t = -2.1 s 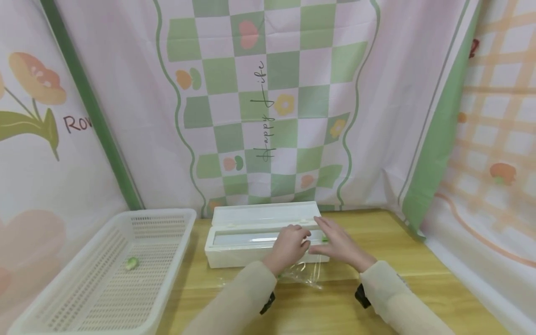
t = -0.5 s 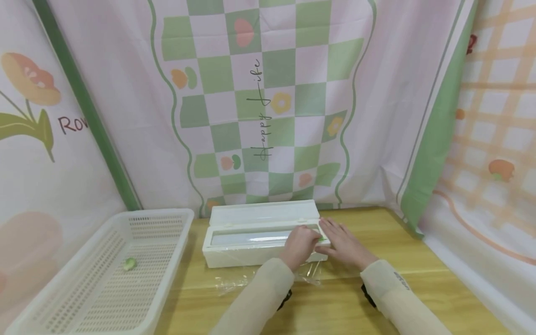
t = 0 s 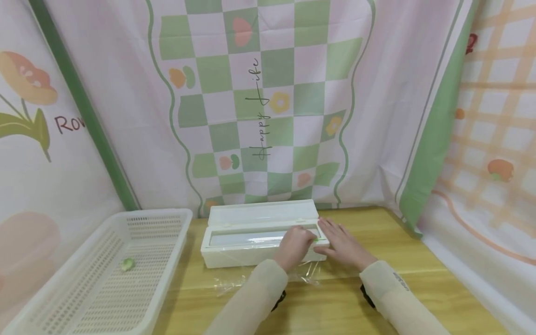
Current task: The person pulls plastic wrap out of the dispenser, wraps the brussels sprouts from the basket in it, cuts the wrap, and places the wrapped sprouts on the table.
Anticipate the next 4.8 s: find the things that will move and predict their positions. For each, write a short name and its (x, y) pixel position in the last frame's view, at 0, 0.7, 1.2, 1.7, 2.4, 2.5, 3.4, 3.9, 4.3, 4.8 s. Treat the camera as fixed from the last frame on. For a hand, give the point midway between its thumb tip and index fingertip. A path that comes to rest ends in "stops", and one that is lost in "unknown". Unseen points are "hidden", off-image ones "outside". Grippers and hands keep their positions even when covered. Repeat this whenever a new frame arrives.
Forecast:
green slide cutter tab: (315, 239) (261, 242) (232, 244) hidden hidden hidden hidden hidden hidden hidden
clear plastic wrap sheet: (249, 275) (249, 275) (249, 275) (249, 275) (259, 272) stops
left hand: (326, 238) (272, 240) (239, 243) (229, 242) (230, 242) (230, 242) (224, 243) (225, 243) stops

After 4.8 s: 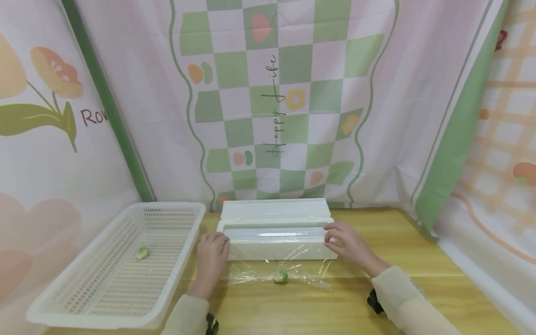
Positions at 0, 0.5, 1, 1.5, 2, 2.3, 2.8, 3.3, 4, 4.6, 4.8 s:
clear plastic wrap sheet: (280, 263) (278, 263) (279, 269) (280, 277) (282, 282) (282, 287) (282, 290) (281, 287) (281, 288) (276, 289) (274, 290)
left hand: (240, 240) (240, 247) (241, 258) (240, 273) (242, 290) (244, 300) (245, 300) (235, 298) (235, 276) (234, 288) (234, 294)
right hand: (337, 244) (335, 249) (340, 258) (346, 273) (351, 291) (352, 297) (350, 299) (338, 274) (320, 271) (317, 275) (314, 278)

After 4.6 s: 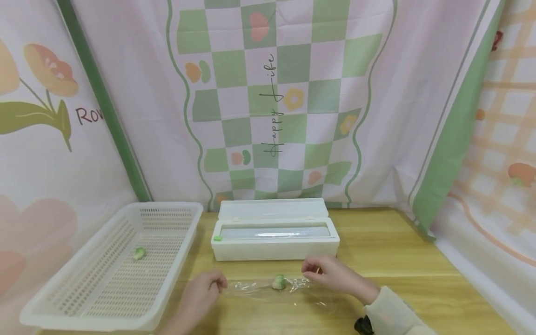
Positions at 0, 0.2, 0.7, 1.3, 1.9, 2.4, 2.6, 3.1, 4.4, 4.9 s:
clear plastic wrap sheet: (274, 289) (272, 290) (270, 295) (272, 295) (278, 291) (280, 288) (278, 286) (280, 282) stops
left hand: (231, 289) (231, 294) (233, 300) (252, 288) (284, 284) (287, 289) (286, 289) (285, 284) (285, 277) (288, 284)
right hand: (314, 275) (312, 279) (312, 285) (304, 280) (294, 281) (291, 283) (291, 283) (295, 281) (298, 285) (299, 286)

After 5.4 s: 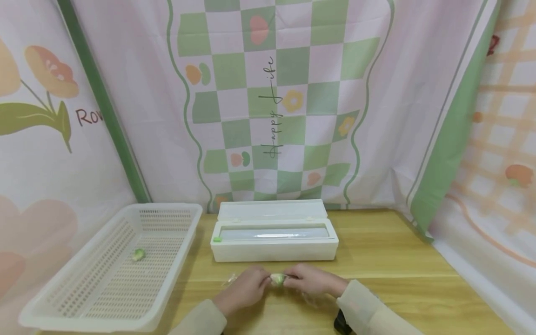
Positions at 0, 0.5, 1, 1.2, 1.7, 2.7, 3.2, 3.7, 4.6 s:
clear plastic wrap sheet: (278, 281) (279, 281) (279, 285) (279, 285) (279, 278) (273, 273) (267, 269) (267, 268) (270, 271)
brussels sprout: (277, 279) (278, 280) (279, 284) (279, 284) (279, 276) (271, 269) (266, 266) (265, 265) (271, 273)
left hand: (283, 284) (284, 285) (283, 288) (283, 288) (283, 270) (281, 263) (275, 261) (274, 260) (281, 267)
right hand: (295, 285) (295, 283) (295, 289) (294, 289) (297, 280) (290, 282) (292, 299) (292, 273) (288, 275)

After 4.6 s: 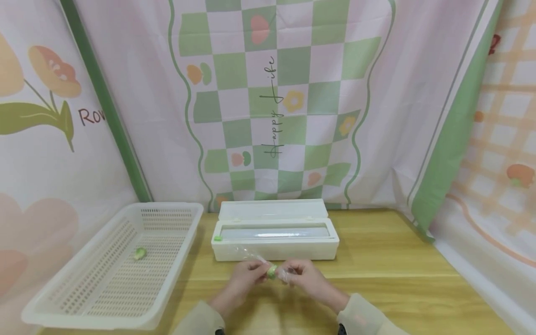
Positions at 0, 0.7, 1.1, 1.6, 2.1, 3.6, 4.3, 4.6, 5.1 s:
right hand: (289, 274) (285, 259) (286, 262) (287, 267) (285, 273) (290, 268) (288, 261) stops

